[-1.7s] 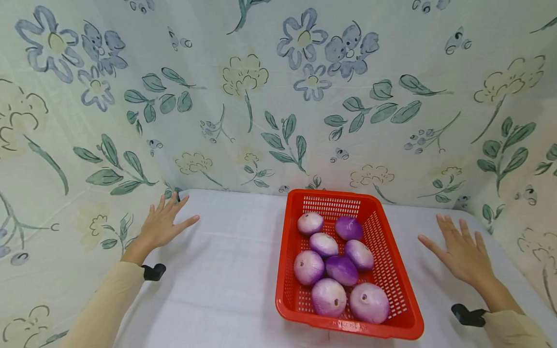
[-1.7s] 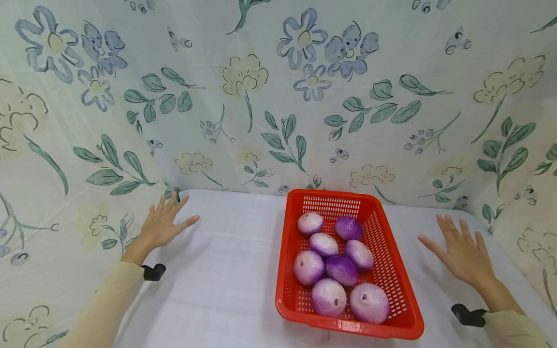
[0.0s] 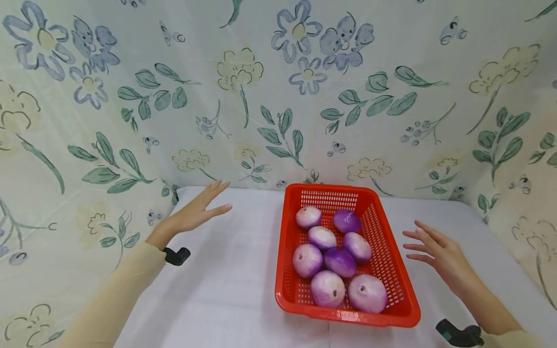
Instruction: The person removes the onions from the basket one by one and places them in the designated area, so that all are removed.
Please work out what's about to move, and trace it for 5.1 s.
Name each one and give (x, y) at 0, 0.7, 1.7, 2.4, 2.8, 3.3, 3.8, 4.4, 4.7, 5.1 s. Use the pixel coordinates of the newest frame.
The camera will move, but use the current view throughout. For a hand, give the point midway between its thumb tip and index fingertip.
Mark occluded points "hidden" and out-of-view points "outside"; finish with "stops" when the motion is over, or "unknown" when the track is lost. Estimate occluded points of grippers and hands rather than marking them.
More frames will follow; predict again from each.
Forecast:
left hand: (231, 194) (275, 193) (348, 218) (378, 265) (384, 281) (386, 290) (382, 295) (381, 298) (381, 296) (382, 286)
right hand: (423, 227) (406, 245) (403, 252) (403, 252) stops

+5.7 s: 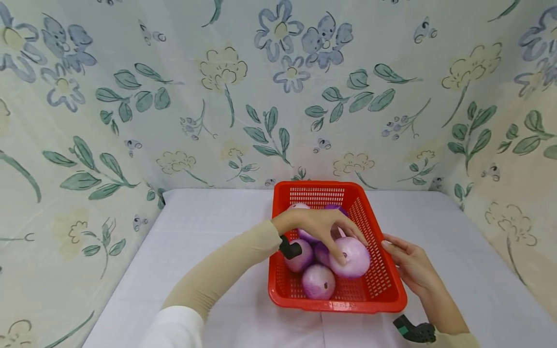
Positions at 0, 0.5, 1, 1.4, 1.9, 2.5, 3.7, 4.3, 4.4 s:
pale purple onion: (350, 257) (323, 233) (288, 212) (262, 205) (238, 208) (231, 212) (235, 214) stops
left hand: (361, 254) (333, 230) (298, 208) (270, 200) (244, 201) (236, 205) (240, 208) (240, 198) (241, 194)

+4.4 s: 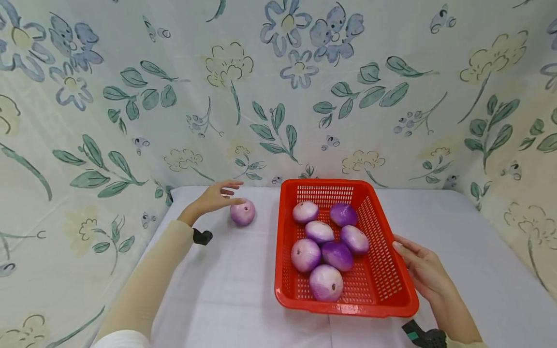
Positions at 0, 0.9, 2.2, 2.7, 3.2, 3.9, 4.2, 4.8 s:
pale purple onion: (326, 283) (326, 283) (326, 283) (326, 283) (328, 284) (330, 283) (334, 277) (339, 262)
left hand: (247, 192) (306, 218) (342, 277) (339, 280) (339, 287) (337, 287) (341, 280) (347, 262)

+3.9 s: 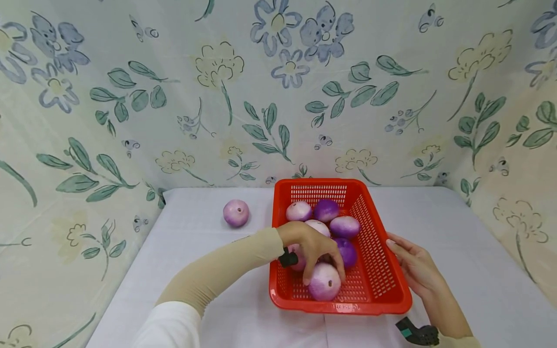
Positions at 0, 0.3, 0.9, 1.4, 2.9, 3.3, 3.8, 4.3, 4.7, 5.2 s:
pale purple onion: (325, 282) (328, 276) (333, 261) (319, 232) (222, 191) (212, 196) (205, 205) (203, 210) stops
left hand: (331, 286) (335, 279) (340, 261) (327, 232) (228, 189) (217, 195) (209, 204) (207, 208) (209, 208) (212, 208)

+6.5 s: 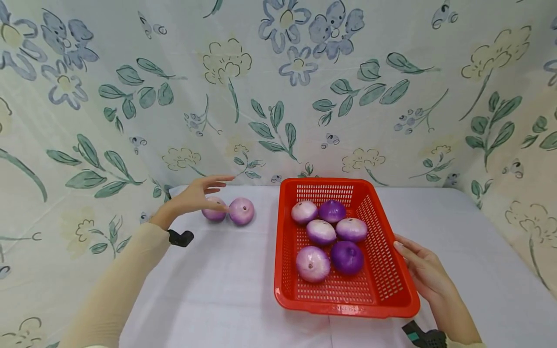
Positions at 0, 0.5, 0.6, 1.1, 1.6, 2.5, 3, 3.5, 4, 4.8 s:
pale purple onion: (312, 264) (312, 264) (312, 264) (312, 264) (312, 264) (314, 265) (313, 268) (319, 265) (327, 246) (290, 203)
left hand: (233, 193) (275, 205) (284, 209) (321, 236) (332, 252) (328, 266) (325, 270) (332, 266) (337, 241) (295, 197)

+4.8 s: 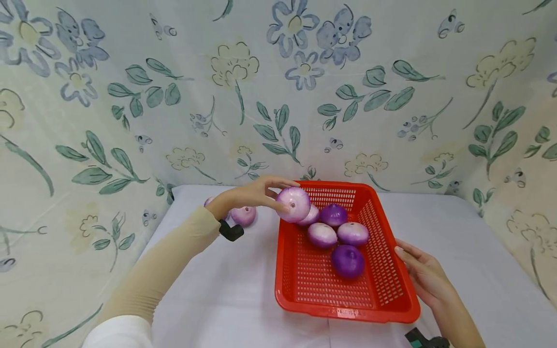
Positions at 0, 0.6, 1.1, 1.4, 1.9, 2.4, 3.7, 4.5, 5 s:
pale purple onion: (293, 205) (250, 188) (219, 184) (206, 187) (191, 193) (187, 202) stops
left hand: (299, 199) (252, 184) (220, 181) (206, 182) (190, 188) (187, 197) (184, 198) (193, 179) (224, 171)

